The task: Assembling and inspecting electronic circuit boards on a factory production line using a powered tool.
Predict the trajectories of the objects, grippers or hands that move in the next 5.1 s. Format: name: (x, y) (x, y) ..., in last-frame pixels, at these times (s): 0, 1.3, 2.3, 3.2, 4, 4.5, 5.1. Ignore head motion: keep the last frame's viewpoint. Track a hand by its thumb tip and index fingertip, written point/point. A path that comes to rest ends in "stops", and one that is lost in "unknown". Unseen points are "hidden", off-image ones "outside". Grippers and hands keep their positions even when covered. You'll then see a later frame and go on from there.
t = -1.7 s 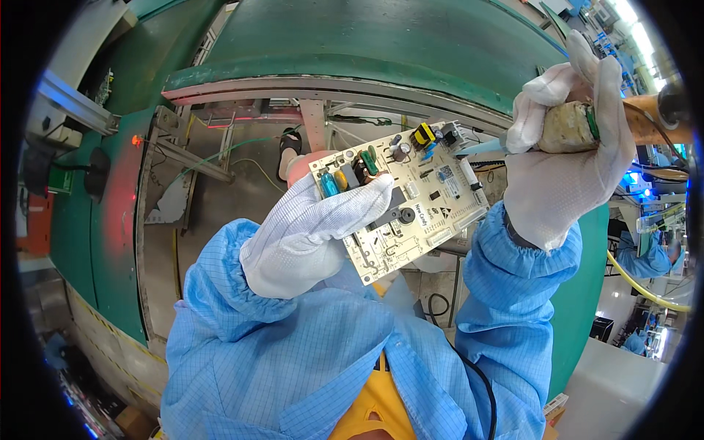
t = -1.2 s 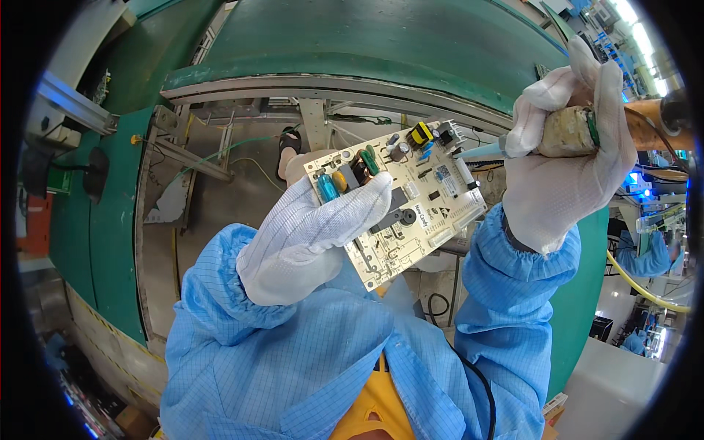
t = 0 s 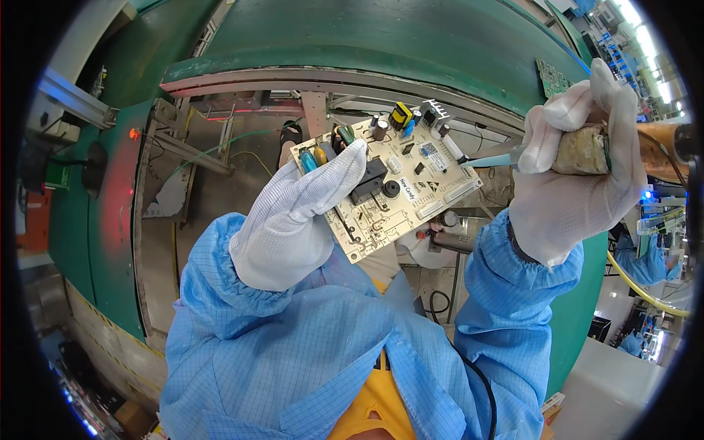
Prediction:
cream and green circuit board: (386, 181) (146, 25) (108, 76) stops
cream and green circuit board: (552, 80) (552, 80) (524, 68) (254, 45) (116, 167) (101, 185) (82, 194)
orange glue dispenser with blue nozzle: (594, 150) (622, 221) (622, 221) (622, 221) (611, 168) (598, 142) (601, 150)
left hand: (351, 206)/(371, 164) (147, 43)/(137, 35) (423, 63)/(435, 17) (212, 62)/(245, 50) (100, 184)/(115, 160) (88, 204)/(93, 184) (68, 215)/(74, 197)
right hand: (647, 142)/(601, 67) (586, 107)/(565, 102) (525, 88)/(531, 84) (659, 272)/(631, 152) (632, 134)/(612, 73) (625, 119)/(605, 74) (630, 133)/(616, 75)

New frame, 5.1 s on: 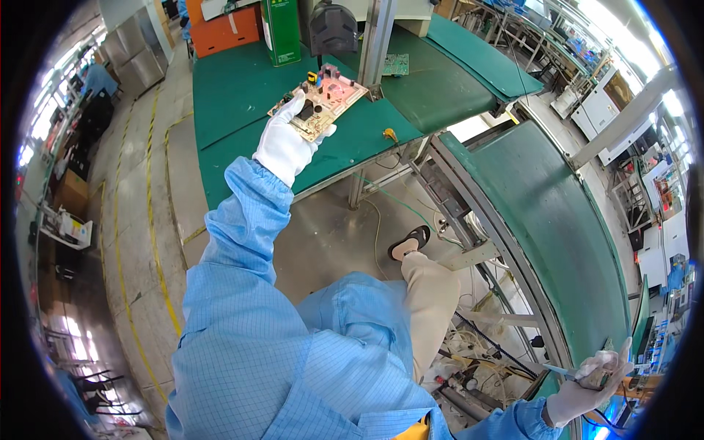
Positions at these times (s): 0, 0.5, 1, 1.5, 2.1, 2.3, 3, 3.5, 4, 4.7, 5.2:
cream and green circuit board: (319, 102) (460, 201) (524, 314) (524, 337) (516, 357) (518, 356) (514, 353) (515, 354) (512, 351) (515, 340) (525, 340)
orange glue dispenser with blue nozzle: (602, 376) (597, 375) (603, 362) (608, 354) (602, 361) (603, 362) (604, 360) (605, 363) (602, 365) (604, 369) (600, 371)
left hand: (298, 95)/(313, 94) (452, 192)/(463, 188) (518, 317)/(527, 312) (524, 343)/(532, 329) (509, 364)/(517, 348) (510, 363)/(522, 348) (510, 349)/(515, 344) (512, 351)/(519, 344) (512, 331)/(514, 330) (515, 321)/(514, 324) (499, 335)/(519, 330)
right hand: (619, 373)/(633, 346) (624, 364)/(633, 333) (631, 349)/(630, 315) (635, 349)/(634, 305) (623, 355)/(630, 312) (627, 359)/(630, 320) (626, 367)/(626, 327) (622, 373)/(626, 331) (621, 374)/(626, 328) (622, 384)/(624, 342) (616, 376)/(617, 340)

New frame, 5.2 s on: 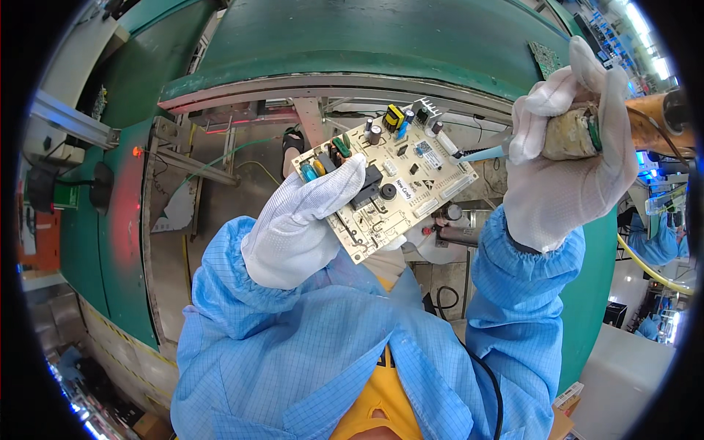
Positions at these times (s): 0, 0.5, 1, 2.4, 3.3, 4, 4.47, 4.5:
cream and green circuit board: (385, 180) (351, 156) (134, 50) (109, 100) stops
cream and green circuit board: (547, 59) (547, 59) (547, 59) (425, 5) (76, 195) (80, 247) (82, 241) (82, 240)
orange glue dispenser with blue nozzle: (583, 132) (574, 109) (620, 188) (620, 188) (620, 188) (597, 156) (594, 136) (594, 137)
left hand: (317, 227)/(369, 170) (333, 179)/(353, 140) (145, 59)/(126, 56) (411, 49)/(415, 29) (176, 109)/(205, 83) (110, 211)/(115, 186) (102, 217)/(107, 199) (101, 217)/(106, 198)
right hand: (623, 118)/(561, 47) (627, 107)/(585, 60) (584, 85)/(555, 80) (439, 43)/(432, 38) (685, 182)/(644, 94) (639, 97)/(600, 38) (626, 96)/(594, 47) (626, 99)/(595, 50)

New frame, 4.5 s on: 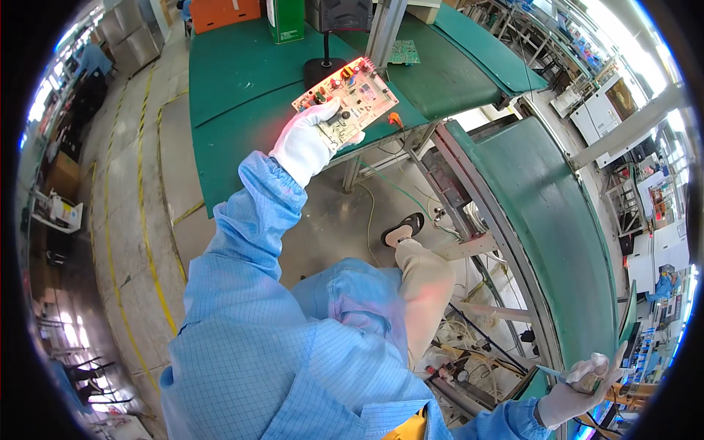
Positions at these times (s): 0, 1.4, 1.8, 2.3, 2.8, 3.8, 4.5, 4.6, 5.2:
cream and green circuit board: (345, 103) (537, 284) (534, 333) (532, 348) (530, 350) (538, 349) (524, 347) (528, 347) (535, 339)
orange glue dispenser with blue nozzle: (591, 382) (598, 364) (601, 362) (598, 363) (597, 363) (598, 362) (596, 367) (595, 368) (596, 373)
left hand: (331, 101)/(346, 99) (522, 275)/(530, 266) (520, 332)/(529, 323) (520, 352)/(519, 344) (519, 355)/(523, 346) (526, 343)/(529, 339) (493, 354)/(517, 340) (507, 347)/(518, 338) (522, 318)/(522, 323)
right hand: (615, 376)/(622, 350) (627, 357)/(626, 322) (628, 361)/(625, 318) (622, 359)/(623, 329) (620, 357)/(620, 325) (621, 366)/(625, 325) (618, 363)/(622, 330) (617, 370)/(623, 335) (621, 375)/(621, 334)

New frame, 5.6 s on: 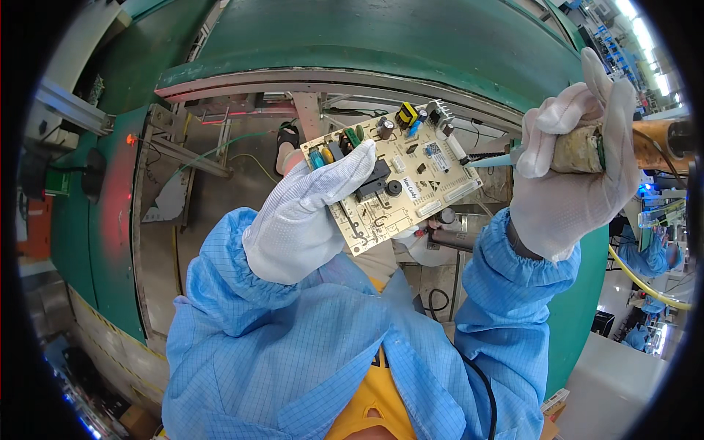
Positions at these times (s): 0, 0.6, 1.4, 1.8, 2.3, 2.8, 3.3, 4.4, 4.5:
cream and green circuit board: (391, 177) (385, 177) (318, 111) (142, 32) (135, 64) (103, 85) stops
cream and green circuit board: hidden hidden (578, 96) (578, 96) (578, 103) (567, 89) (456, 76) (103, 182) (99, 189)
orange glue dispenser with blue nozzle: (590, 148) (598, 151) (602, 220) (602, 220) (602, 220) (602, 220) (602, 220) (601, 182) (599, 177)
left hand: (353, 189)/(390, 144) (346, 151)/(386, 141) (301, 118)/(325, 107) (147, 36)/(139, 28) (157, 63)/(140, 53) (364, 33)/(360, 5) (438, 89)/(449, 59) (99, 201)/(103, 177) (97, 208)/(100, 184)
right hand: (631, 111)/(563, 38) (664, 150)/(601, 48) (643, 135)/(602, 87) (576, 106)/(580, 110) (583, 137)/(591, 113) (569, 105)/(572, 102) (476, 87)/(476, 74) (649, 146)/(622, 82) (645, 138)/(616, 77)

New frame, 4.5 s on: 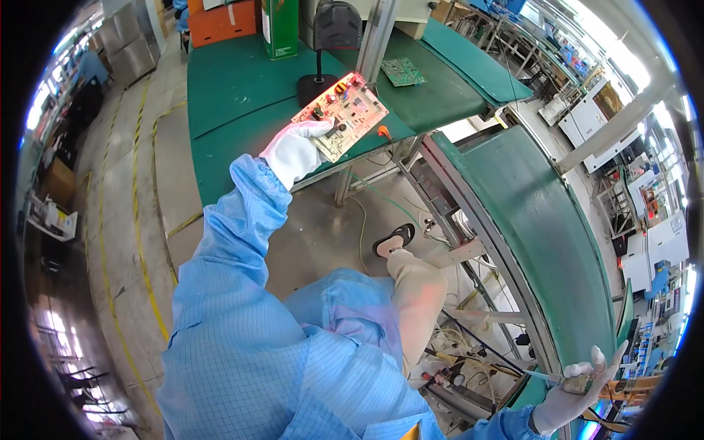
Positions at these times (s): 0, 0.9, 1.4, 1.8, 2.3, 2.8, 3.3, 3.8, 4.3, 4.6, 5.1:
cream and green circuit board: (341, 117) (339, 97) (377, 118) (377, 116) (440, 178) (503, 336) (510, 354) (511, 354) (509, 350) (500, 356) (503, 355)
orange glue dispenser with blue nozzle: (582, 384) (578, 384) (580, 379) (578, 378) (579, 374) (590, 354) stops
left hand: (329, 122)/(345, 115) (323, 100)/(331, 88) (348, 110)/(360, 106) (350, 100)/(355, 104) (429, 173)/(445, 172) (493, 344)/(500, 337) (491, 363)/(498, 355) (494, 365)/(503, 353) (473, 357)/(497, 352) (475, 352)/(486, 348) (485, 352)/(493, 346)
right hand: (613, 372)/(620, 347) (610, 375)/(619, 341) (609, 371)/(614, 333) (605, 370)/(608, 333) (608, 366)/(607, 327) (620, 348)/(616, 306) (616, 356)/(612, 315) (615, 359)/(614, 320) stops

